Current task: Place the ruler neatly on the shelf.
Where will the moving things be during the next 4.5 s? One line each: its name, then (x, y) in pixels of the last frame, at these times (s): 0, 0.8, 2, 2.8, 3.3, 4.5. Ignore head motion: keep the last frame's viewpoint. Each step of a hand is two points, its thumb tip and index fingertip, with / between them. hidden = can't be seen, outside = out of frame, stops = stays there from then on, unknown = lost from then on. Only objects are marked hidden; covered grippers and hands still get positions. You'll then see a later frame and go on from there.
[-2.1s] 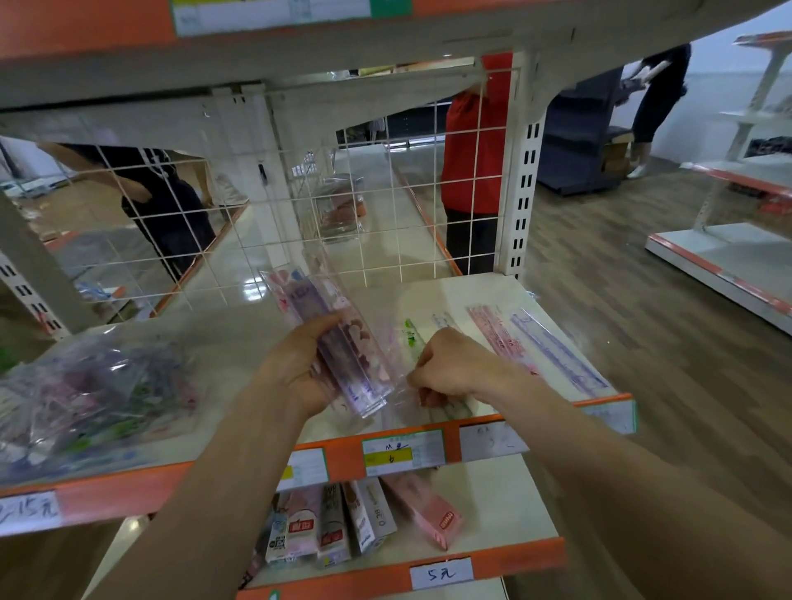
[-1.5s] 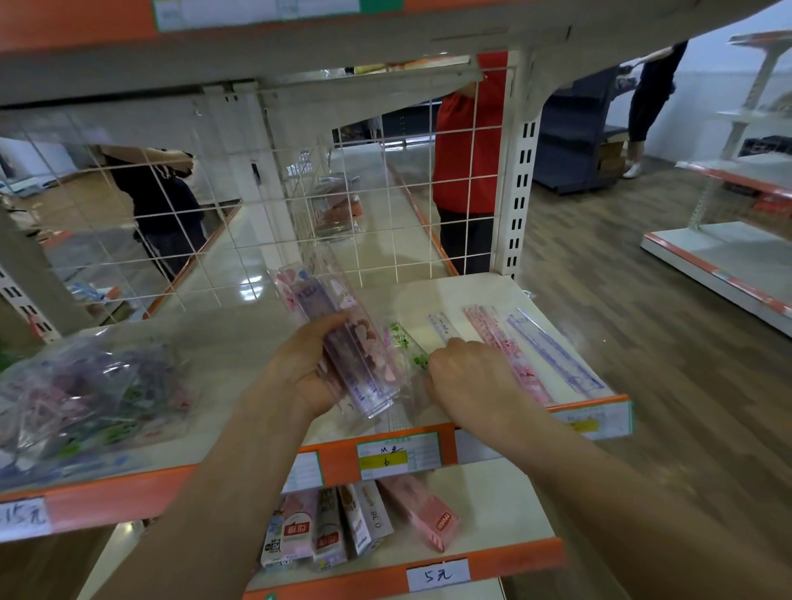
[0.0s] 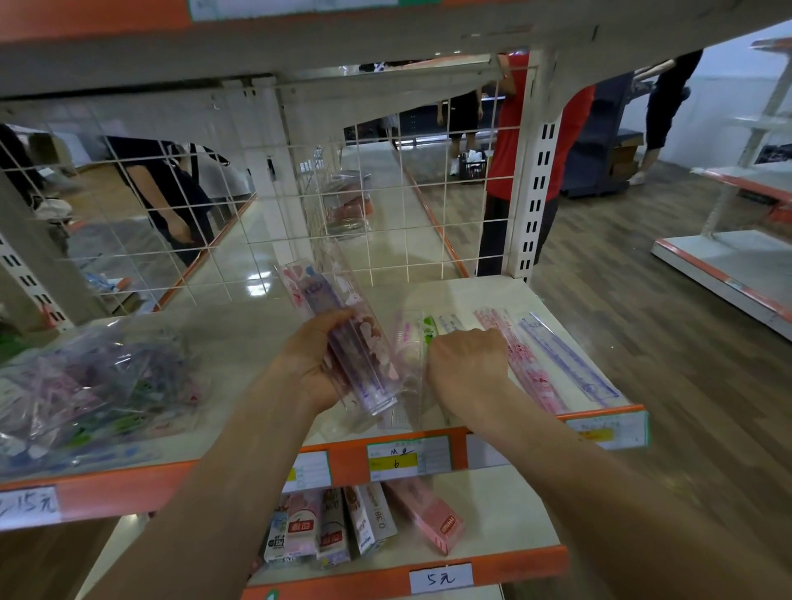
bundle of packaged rulers: (344, 336) (343, 337) (392, 344) (403, 346) (401, 348) (416, 344)
green patterned ruler: (436, 349) (437, 352) (452, 373) (452, 373) (452, 373) hidden
pink patterned ruler: (374, 336) (372, 335) (542, 330) (525, 359) (512, 349) hidden
left hand: (364, 317)/(367, 322) (361, 315)/(365, 316) (416, 321)/(417, 320) (431, 325)/(433, 323) (422, 326)/(426, 322) (449, 322)/(450, 319)
right hand: (436, 359)/(440, 366) (449, 366)/(451, 368) (531, 308)/(529, 328) (532, 336)/(554, 344) (495, 327)/(517, 355) (469, 337)/(467, 332)

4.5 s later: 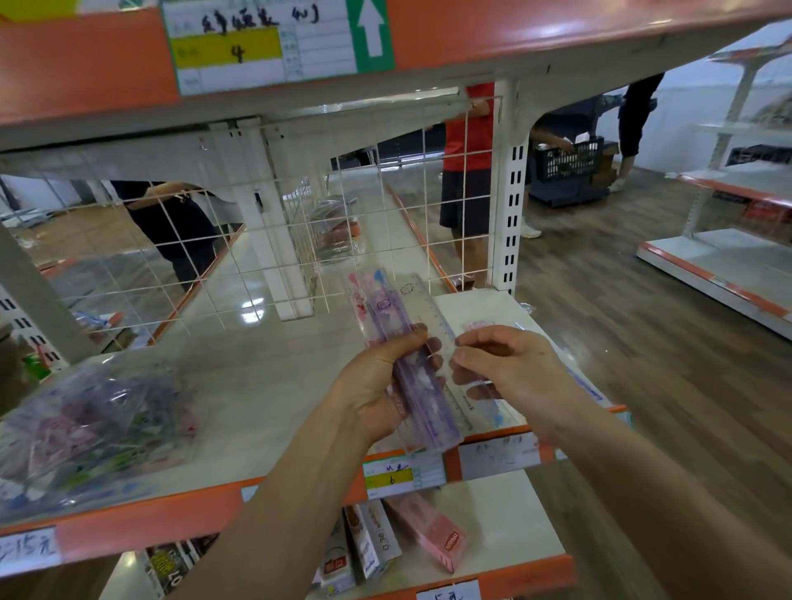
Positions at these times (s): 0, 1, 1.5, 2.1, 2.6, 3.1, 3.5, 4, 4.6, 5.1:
bundle of packaged rulers: (403, 361) (441, 355) (438, 360) (441, 364) (425, 356) (431, 355) (419, 353) (433, 349) (436, 356) (436, 360)
clear purple ruler: (442, 349) (553, 356) (561, 356) (547, 360) (550, 363) (554, 367) (558, 371) hidden hidden hidden
clear purple ruler: hidden hidden hidden hidden (445, 353) (456, 346) (492, 276) (486, 326) (568, 355) (557, 364)
pink patterned ruler: hidden hidden hidden hidden hidden hidden (422, 310) (448, 311) (443, 319) (442, 321)
left hand: (434, 338)/(434, 335) (466, 332)/(464, 328) (466, 337)/(463, 335) (455, 339)/(464, 336) (447, 348)/(456, 339) (454, 330)/(463, 323) (437, 330)/(448, 330) (452, 321)/(465, 323) (455, 327)/(462, 328) (454, 333)/(462, 332)
right hand: (453, 351)/(451, 346) (548, 325)/(531, 346) (576, 348)/(572, 362) (544, 338)/(548, 335) (443, 359)/(453, 358) (468, 339)/(462, 340) (500, 292)/(495, 280) (489, 303)/(483, 302) (572, 350)/(570, 361) (568, 332)/(563, 341)

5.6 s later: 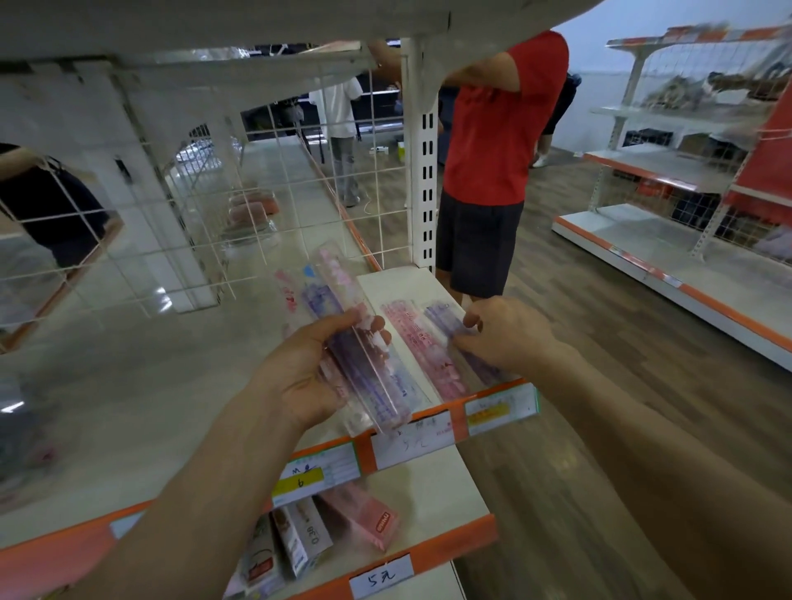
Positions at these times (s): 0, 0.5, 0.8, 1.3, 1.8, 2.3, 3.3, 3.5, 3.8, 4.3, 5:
bundle of packaged rulers: (346, 346) (353, 350) (323, 352) (355, 363) (355, 362) (347, 356) (338, 352) (334, 353) (332, 353) (324, 351) (348, 354)
pink patterned ruler: (353, 307) (376, 313) (424, 307) (404, 308) (396, 335) (425, 347) (388, 316) (388, 316) (388, 316) (388, 316) hidden
pink patterned ruler: hidden hidden hidden hidden hidden (305, 321) (322, 320) (314, 308) (329, 306) (371, 340) (375, 331)
left hand: (371, 320)/(378, 317) (376, 317)/(386, 317) (338, 318)/(339, 317) (368, 328)/(371, 329) (372, 323)/(383, 327) (360, 321)/(364, 319) (352, 324)/(367, 323) (356, 321)/(366, 317) (350, 328)/(367, 321) (344, 311)/(346, 315) (375, 323)/(384, 327)
right hand: (454, 328)/(467, 328) (380, 328)/(384, 338) (423, 307)/(420, 315) (416, 312)/(416, 321) (378, 337)/(379, 339) (426, 322)/(451, 335) (358, 337)/(337, 351) (360, 333)/(358, 361) (381, 334)/(371, 336) (384, 353)/(387, 354) (364, 342)/(377, 331)

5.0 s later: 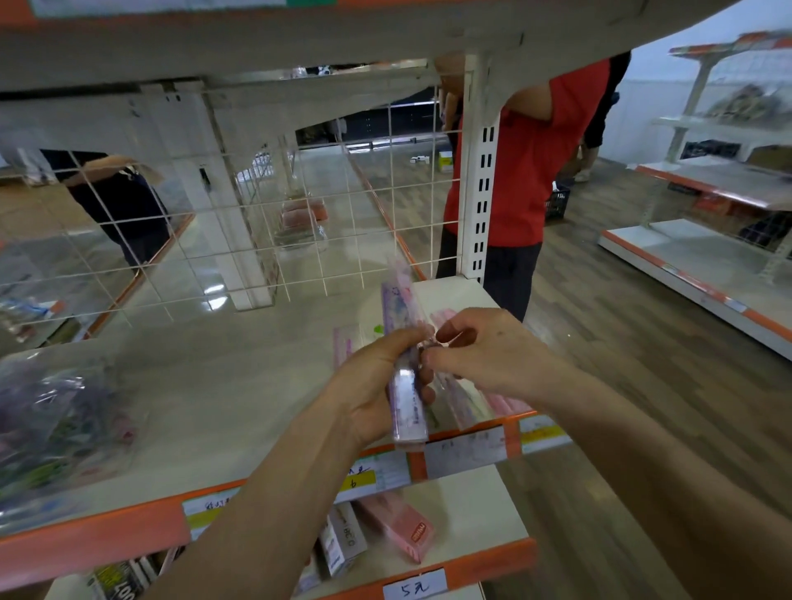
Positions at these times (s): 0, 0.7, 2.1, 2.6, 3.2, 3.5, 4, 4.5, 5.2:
bundle of packaged rulers: (402, 361) (373, 364) (382, 357) (387, 359) (387, 364) (385, 362) (380, 361) (373, 352) (382, 338)
pink patterned ruler: (431, 340) (474, 357) (459, 331) stops
left hand: (430, 332)/(439, 337) (379, 332)/(398, 337) (402, 328)/(409, 326) (408, 327)/(425, 326) (415, 328)/(431, 329) (414, 326)/(425, 328) (414, 332)/(422, 330) (418, 328)/(420, 335) (421, 310)/(444, 338)
right hand: (420, 350)/(431, 340) (468, 348)/(491, 351) (415, 349)/(410, 345) (417, 349)/(406, 357) (399, 358)/(401, 361) (402, 353)/(402, 359) (399, 355)/(400, 361) (422, 309)/(417, 311) (425, 272)/(426, 270)

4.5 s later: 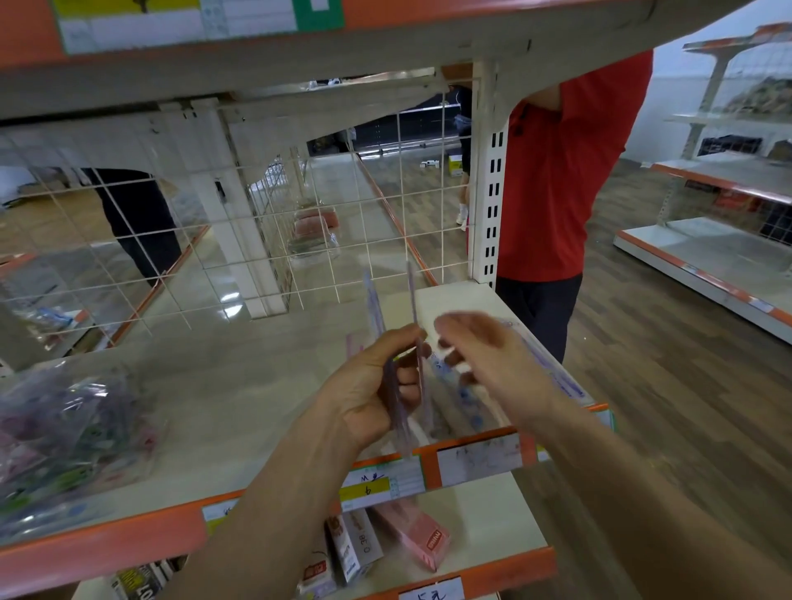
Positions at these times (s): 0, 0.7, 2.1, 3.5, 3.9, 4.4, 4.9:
bundle of packaged rulers: (386, 359) (395, 345) (389, 370) (421, 362) (406, 373) (415, 377) (414, 371)
clear purple ruler: (418, 340) (420, 362) (509, 333) (478, 347) (556, 315) (535, 362) (535, 365)
left hand: (430, 335)/(432, 342) (433, 317)/(457, 344) (422, 333)/(412, 345) (462, 332)/(457, 339) (441, 332)/(442, 346) (431, 338)/(439, 347) (422, 338)/(438, 338)
right hand: (434, 315)/(429, 317) (436, 279)/(437, 277) (504, 293)/(495, 302) (477, 341)/(472, 343) (556, 326)/(562, 343) (536, 340)/(552, 336) (505, 327)/(524, 337)

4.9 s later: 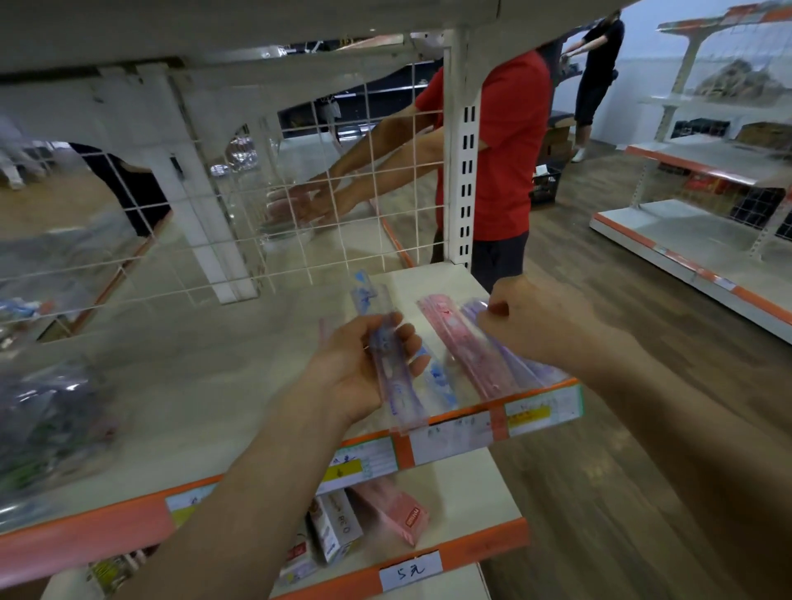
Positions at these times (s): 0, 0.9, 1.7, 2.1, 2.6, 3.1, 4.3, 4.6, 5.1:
clear purple ruler: hidden (420, 323) (512, 283) (512, 338) (504, 340) stops
blue patterned ruler: hidden hidden hidden (395, 354) (392, 354) (386, 340) (447, 330) (424, 355) (429, 368)
clear purple ruler: hidden hidden hidden hidden hidden hidden (337, 357) (344, 353) (358, 349)
left hand: (394, 319)/(410, 319) (377, 314)/(393, 312) (403, 313)/(421, 314) (404, 318)/(419, 318) (390, 317)/(416, 318) (409, 311)/(412, 315) (351, 327)/(367, 324) (355, 337)/(373, 333) (376, 332)/(387, 321)
right hand: (478, 306)/(497, 316) (437, 317)/(432, 325) (504, 290)/(512, 299) (512, 327)/(524, 328) (488, 333)/(506, 332) (391, 351)/(411, 357) (454, 325)/(447, 333) (438, 346)/(436, 355) (379, 353)/(373, 356)

